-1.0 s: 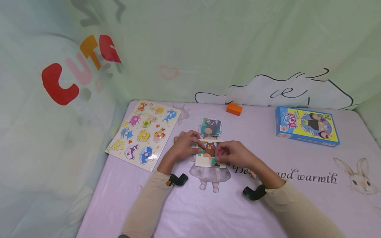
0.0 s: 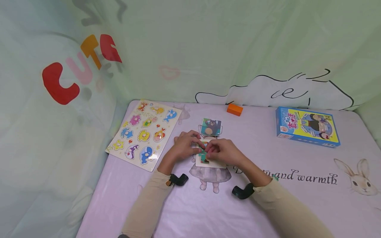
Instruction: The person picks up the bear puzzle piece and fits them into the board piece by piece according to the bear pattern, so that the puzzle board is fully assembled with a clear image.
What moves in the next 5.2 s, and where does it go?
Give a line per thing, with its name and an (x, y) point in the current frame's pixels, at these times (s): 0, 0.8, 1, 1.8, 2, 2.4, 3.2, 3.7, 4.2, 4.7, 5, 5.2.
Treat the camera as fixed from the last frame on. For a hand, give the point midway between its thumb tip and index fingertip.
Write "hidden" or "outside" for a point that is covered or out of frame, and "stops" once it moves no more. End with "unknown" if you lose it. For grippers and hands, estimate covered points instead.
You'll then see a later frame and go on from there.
left hand: (211, 149) (212, 149) (212, 149) (212, 149) (211, 150) (211, 151) (209, 155) stops
right hand: (215, 154) (212, 155) (211, 155) (213, 154) (215, 155) (215, 155) (215, 156) (215, 156) (216, 157) (228, 156) (238, 157) (243, 158)

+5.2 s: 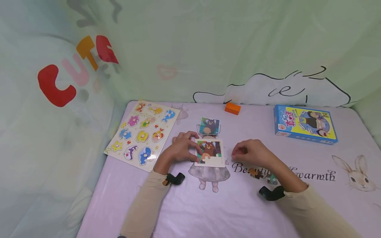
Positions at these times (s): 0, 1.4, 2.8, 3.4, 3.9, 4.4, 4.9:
orange and brown bear belly jigsaw piece: (254, 173) (254, 173) (249, 169) (237, 162) (229, 159) (222, 160) (216, 158)
right hand: (241, 157) (261, 171) (255, 167) (243, 160) (236, 158) (231, 157) (227, 155)

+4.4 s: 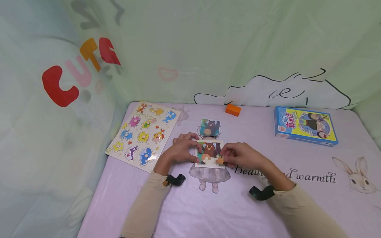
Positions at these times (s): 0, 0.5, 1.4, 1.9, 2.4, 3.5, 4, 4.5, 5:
orange and brown bear belly jigsaw piece: (222, 161) (216, 159) (210, 159) stops
right hand: (231, 158) (227, 156) (222, 158) stops

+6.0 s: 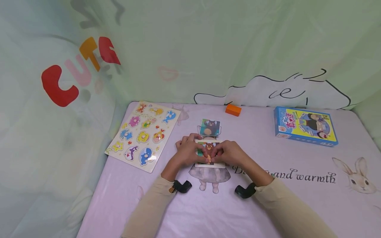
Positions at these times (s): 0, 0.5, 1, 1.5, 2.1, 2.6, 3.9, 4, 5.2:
teal and dark green jigsaw corner piece: (273, 178) (273, 178) (273, 178) (273, 178) (273, 178) (273, 180) (261, 166) (259, 165) (222, 160)
right hand: (221, 159) (222, 159) (223, 159) (238, 157) (263, 168) (275, 174) (267, 163) (265, 162) (231, 156)

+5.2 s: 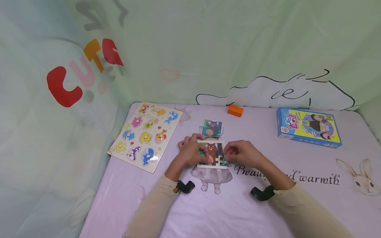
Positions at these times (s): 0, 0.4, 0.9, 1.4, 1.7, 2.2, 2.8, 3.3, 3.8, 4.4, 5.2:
left hand: (217, 159) (218, 159) (217, 159) (218, 159) (219, 158) (221, 157) (221, 157) (221, 157) (220, 158) (190, 127) (158, 123)
right hand: (233, 156) (230, 156) (229, 157) (229, 157) (233, 158) (233, 159) (231, 160) (229, 160) (232, 160) (273, 132) (305, 126)

